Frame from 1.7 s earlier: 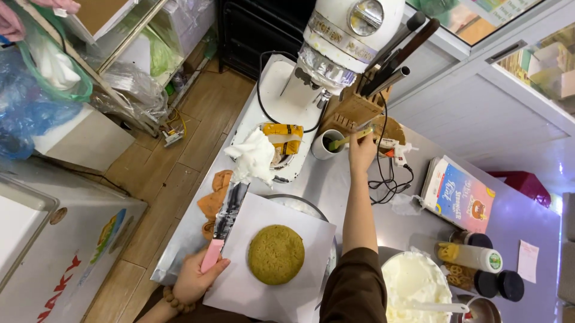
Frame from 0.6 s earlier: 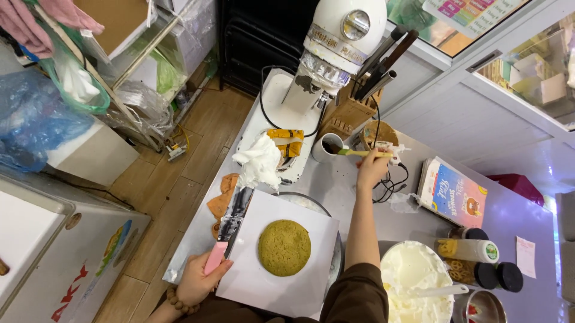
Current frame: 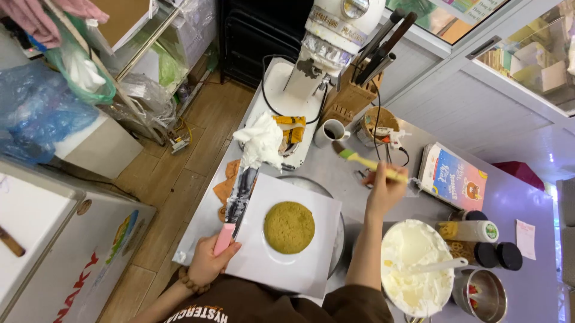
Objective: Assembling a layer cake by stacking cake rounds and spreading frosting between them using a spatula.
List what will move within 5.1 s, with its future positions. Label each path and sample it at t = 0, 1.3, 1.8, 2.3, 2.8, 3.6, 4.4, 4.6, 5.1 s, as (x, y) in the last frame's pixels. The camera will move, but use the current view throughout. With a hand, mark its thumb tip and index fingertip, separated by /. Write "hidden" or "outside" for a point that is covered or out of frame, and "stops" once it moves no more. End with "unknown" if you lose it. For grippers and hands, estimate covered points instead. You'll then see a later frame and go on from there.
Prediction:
pink-handled icing spatula: (237, 199) (227, 213) (234, 210) (305, 244) (301, 257) (429, 289) (341, 267) (308, 256) (314, 255)
yellow pastry brush: (368, 163) (350, 224) (345, 136) (335, 135) stops
left hand: (238, 245)/(232, 251) (227, 265)/(223, 269) (232, 262)/(229, 267) (266, 308)/(268, 288) (253, 233)/(245, 214) (250, 230)/(247, 216) (250, 224)/(242, 211) stops
right hand: (384, 163)/(386, 167) (362, 215)/(364, 225) (346, 131)/(355, 131) (291, 266)/(294, 249) (307, 280)/(306, 260) (435, 305)/(436, 281) (348, 300)/(347, 275) (315, 276)/(314, 257) (322, 279)/(314, 263)

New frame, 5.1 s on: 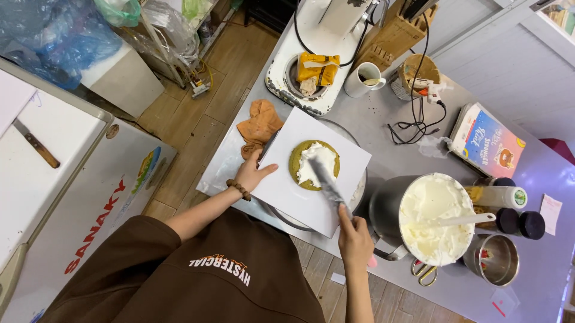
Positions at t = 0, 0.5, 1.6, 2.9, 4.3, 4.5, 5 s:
pink-handled icing spatula: (337, 199) (335, 191) (323, 200) (282, 193) (273, 187) (325, 218) (364, 258)
round green cake layer: hidden hidden hidden outside (90, 64) (272, 124) (325, 153)
left hand: (277, 165)/(266, 152) (276, 165)/(268, 151) (275, 165)/(266, 153) (180, 165)/(162, 151) (85, 76)/(84, 48) (262, 116)/(268, 99) (333, 141)/(337, 129)
right hand: (343, 222)/(337, 207) (345, 211)/(346, 195) (334, 219)/(337, 206) (289, 202)/(279, 198) (270, 194)/(268, 179) (314, 225)/(316, 210) (348, 261)/(352, 250)

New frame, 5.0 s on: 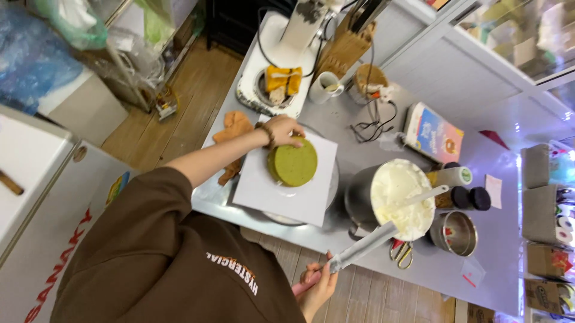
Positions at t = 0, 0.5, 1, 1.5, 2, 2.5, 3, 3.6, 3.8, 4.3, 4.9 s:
pink-handled icing spatula: (343, 259) (347, 240) (321, 215) (322, 211) (415, 225) (402, 230) (314, 198) (316, 186) (312, 197) (443, 253) (435, 247)
square white cake board: (287, 170) (287, 170) (289, 165) (292, 160) (288, 162) (289, 161) (286, 166) (286, 165) (286, 165) (291, 163) (291, 163)
left hand: (300, 149)/(302, 137) (301, 184)/(314, 158) (304, 169)/(317, 146) (304, 172)/(317, 149) (250, 161)/(239, 136) (251, 161)/(239, 139) (250, 164)/(239, 142) (249, 163)/(239, 142) (249, 163)/(239, 143) (252, 162)/(243, 140) (253, 160)/(246, 138)
right hand: (329, 265)/(331, 253) (333, 248)/(333, 236) (297, 220)/(310, 217) (301, 218)/(312, 213) (427, 232)/(422, 224) (408, 242)/(404, 239) (321, 220)/(321, 202) (321, 206)/(319, 191) (325, 221)/(324, 205) (456, 255)/(445, 249) (443, 248)/(441, 247)

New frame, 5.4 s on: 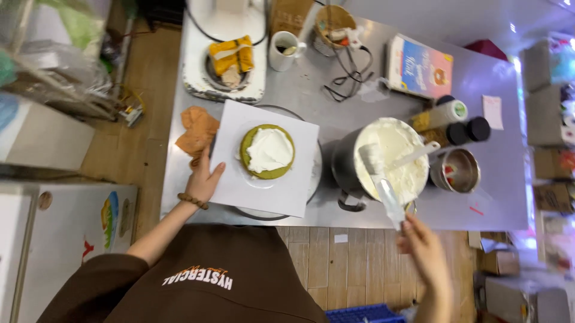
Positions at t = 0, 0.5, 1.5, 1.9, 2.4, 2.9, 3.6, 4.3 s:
pink-handled icing spatula: (393, 206) (303, 179) (302, 181) (266, 174) (157, 188) (111, 215) (294, 208) (336, 199)
square white cake board: (264, 158) (269, 158) (270, 157) (281, 155) hidden hidden (275, 154) (275, 154)
round green cake layer: hidden hidden hidden outside outside outside (259, 129) (284, 142)
round metal cake turntable: (266, 162) (267, 165) (267, 166) (279, 161) stops
left hand: (223, 165)/(207, 142) (223, 166)/(207, 146) (225, 164)/(208, 145) (213, 159)/(191, 142) outside outside (249, 138)/(264, 120) (281, 186)/(292, 148)
right hand: (406, 226)/(403, 215) (318, 201)/(313, 185) (312, 203)/(312, 188) (277, 197)/(273, 183) (188, 207)/(177, 195) (128, 230)/(121, 214) (288, 232)/(294, 216) (332, 223)/(338, 210)

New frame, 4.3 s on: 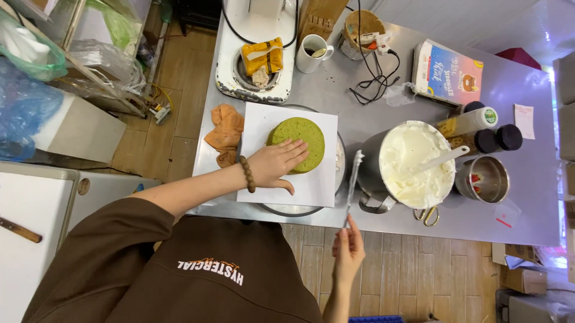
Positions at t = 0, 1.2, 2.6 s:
pink-handled icing spatula: (349, 206) (412, 185) (424, 184)
left hand: (292, 190)/(306, 151) (241, 167)/(222, 147) (242, 166)/(234, 150)
right hand: (343, 231)/(350, 218) (415, 189)/(414, 181) (429, 205)/(429, 194)

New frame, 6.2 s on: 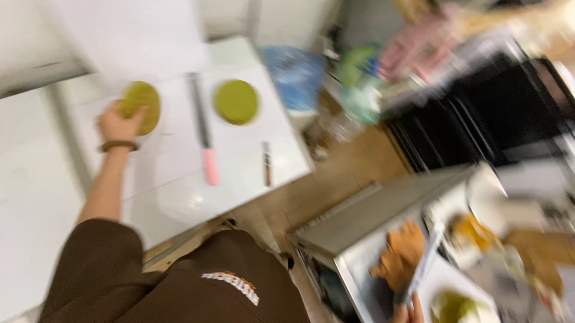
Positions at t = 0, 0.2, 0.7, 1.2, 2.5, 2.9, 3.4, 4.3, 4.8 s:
pink-handled icing spatula: (417, 280) outside outside outside outside outside outside outside outside
square white cake board: (454, 296) (454, 296) (454, 296) (454, 296) outside outside outside outside outside
round green cake layer: (140, 108) (246, 115) outside outside outside outside outside outside outside
round metal cake turntable: hidden hidden (409, 313) (409, 313) (417, 319) (417, 318) outside outside outside
left hand: (150, 108)/(138, 104) (242, 116)/(239, 106) (472, 320)/(474, 306) outside/(474, 306) outside outside outside (437, 313)/outside outside
right hand: (402, 312)/(415, 299) outside outside outside outside outside outside outside outside

